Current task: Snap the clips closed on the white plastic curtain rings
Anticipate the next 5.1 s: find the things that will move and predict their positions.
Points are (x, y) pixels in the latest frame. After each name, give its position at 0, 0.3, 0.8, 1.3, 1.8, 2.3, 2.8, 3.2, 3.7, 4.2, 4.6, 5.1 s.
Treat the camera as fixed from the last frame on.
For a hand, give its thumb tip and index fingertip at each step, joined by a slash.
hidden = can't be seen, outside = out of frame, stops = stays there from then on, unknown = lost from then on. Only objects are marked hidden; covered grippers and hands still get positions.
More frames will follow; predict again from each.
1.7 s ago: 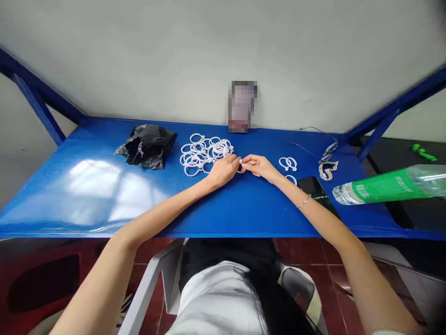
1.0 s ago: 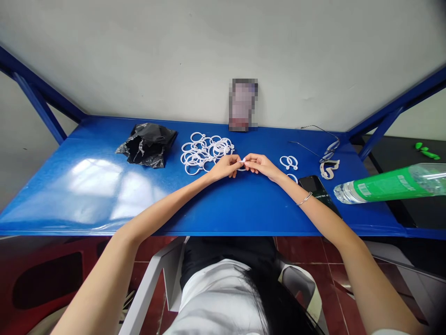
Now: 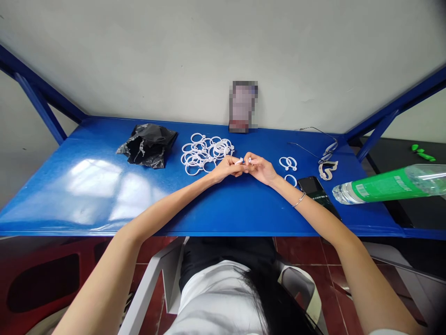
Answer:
white plastic curtain ring: (245, 164) (243, 161) (234, 144) (228, 145) (240, 151) stops
white plastic curtain ring: (284, 163) (284, 163) (284, 163) (282, 162) (251, 163) (246, 168) (247, 172) (244, 169) (244, 166) (243, 169) (240, 167) (241, 165)
white plastic curtain ring: (291, 163) (291, 163) hidden hidden hidden (262, 155) stops
left hand: (249, 168)/(238, 174) (241, 161)/(233, 169) (232, 152)/(234, 152) (227, 153)/(232, 147) (244, 171)/(250, 169) (247, 173)/(247, 172) (248, 168)/(246, 172) (248, 162)/(242, 168) (247, 161)/(245, 160) (248, 164)/(247, 161) (243, 163)/(241, 161) unknown
right hand: (250, 161)/(248, 164) (249, 163)/(245, 162) (282, 145)/(282, 145) (278, 154)/(280, 154) (251, 161)/(250, 161) (261, 155)/(257, 154) (199, 200)/(194, 197) (153, 205)/(164, 201) (158, 199)/(172, 196) (159, 201)/(170, 200) (159, 200)/(170, 200) (210, 169)/(211, 173)

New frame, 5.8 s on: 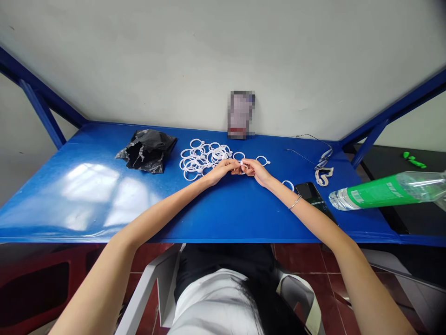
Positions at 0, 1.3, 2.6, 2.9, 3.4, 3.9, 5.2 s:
white plastic curtain ring: (261, 161) (261, 161) (264, 162) (263, 158) (248, 167) (246, 168) (243, 166)
left hand: (242, 164)/(237, 172) (226, 169)/(233, 157) (235, 165)/(242, 157) (227, 162)/(231, 158) (244, 163)/(245, 154) (249, 161)/(248, 161) (246, 155)/(235, 170)
right hand: (242, 159)/(244, 170) (236, 166)/(235, 171) (268, 159)/(268, 160) (266, 156)/(266, 155) (248, 160)/(249, 161) (243, 163)/(243, 158) (242, 161)/(248, 170)

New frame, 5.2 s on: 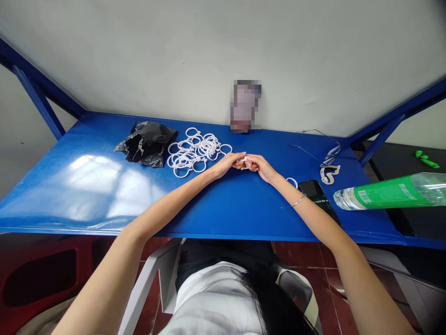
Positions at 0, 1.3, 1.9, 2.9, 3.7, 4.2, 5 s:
white plastic curtain ring: (291, 183) (291, 184) (262, 167) (245, 159) (243, 159) (243, 156) hidden
left hand: (249, 151)/(237, 165) (220, 152)/(219, 157) (239, 160)/(240, 158) (246, 158)/(243, 162) (244, 156)/(234, 160) (242, 150)/(236, 160) (198, 159)/(194, 142)
right hand: (245, 157)/(251, 166) (291, 178)/(291, 172) (261, 163)/(264, 162) (246, 155)/(249, 161) (245, 159)/(247, 164) (247, 155)/(251, 162) (197, 147)/(190, 132)

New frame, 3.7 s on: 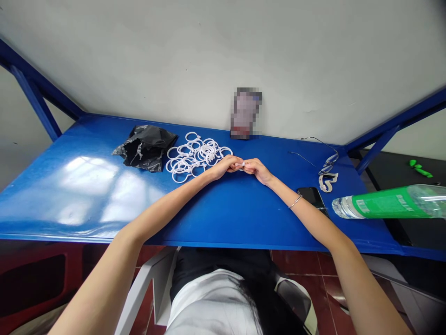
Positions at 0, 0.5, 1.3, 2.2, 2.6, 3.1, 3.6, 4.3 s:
pile of white curtain rings: (194, 156) (194, 156) (194, 158) (271, 168) (277, 170) (278, 170) (285, 169) (285, 169)
white plastic curtain ring: hidden hidden hidden hidden hidden (241, 164) (233, 168) (233, 174)
left hand: (244, 163)/(234, 166) (242, 156)/(236, 166) (198, 164)/(194, 147) (270, 174)/(269, 157) (259, 163)/(260, 154) (239, 163)/(242, 162) (231, 167)/(234, 167) (231, 179)/(232, 179)
right hand: (244, 165)/(246, 170) (247, 162)/(251, 169) (196, 152)/(191, 137) (270, 160)/(265, 157) (271, 159)/(270, 157) (271, 159)/(267, 156) (234, 179)/(231, 169) (244, 179)/(241, 171)

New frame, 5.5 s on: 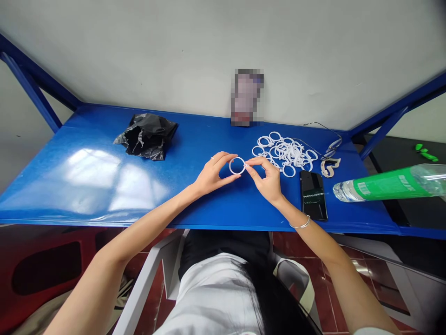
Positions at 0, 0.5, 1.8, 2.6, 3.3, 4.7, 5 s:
white plastic curtain ring: (237, 166) (236, 169) (197, 138) (201, 141) stops
white plastic curtain ring: (257, 151) (257, 151) (257, 151) (253, 151) (233, 165) stops
left hand: (240, 175)/(239, 157) (240, 177)/(235, 163) (203, 142)/(198, 135) (213, 147)/(210, 129) (239, 174)/(239, 157) (238, 181)/(232, 163) (239, 180)/(232, 164)
right hand: (248, 166)/(245, 166) (247, 167)/(247, 169) (259, 158)/(260, 146) (257, 157)/(256, 158) (243, 167)/(239, 167) (244, 165)/(245, 168) (245, 167)/(246, 169)

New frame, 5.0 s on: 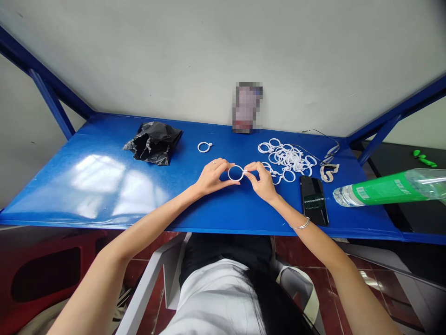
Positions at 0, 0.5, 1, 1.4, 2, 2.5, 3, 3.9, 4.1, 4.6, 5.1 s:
white plastic curtain ring: (236, 172) (236, 174) (235, 170) (234, 168) (202, 142) (202, 146) (200, 148) stops
white plastic curtain ring: hidden hidden hidden hidden hidden (265, 171) (262, 169) (250, 169) (236, 177) (230, 162) (228, 159)
white plastic curtain ring: hidden hidden hidden hidden hidden (265, 167) (262, 165) (250, 165) (244, 171) (247, 167) (275, 159)
left hand: (241, 185)/(234, 169) (241, 185)/(233, 171) (240, 181)/(235, 166) (237, 175)/(239, 159) (208, 147)/(202, 136) (208, 150)/(202, 140) (212, 154)/(209, 140) (240, 177)/(242, 164) (240, 178)/(244, 171) (231, 159)/(233, 165) (228, 155)/(231, 163)
right hand: (246, 171)/(247, 173) (246, 172)/(247, 175) (245, 171)/(248, 174) (243, 170)/(245, 174) (247, 167)/(244, 170) (271, 159)/(269, 158) (257, 168)/(254, 165) (253, 163)/(252, 163) (250, 166)/(248, 166) (253, 163)/(252, 165) (279, 157)/(278, 156)

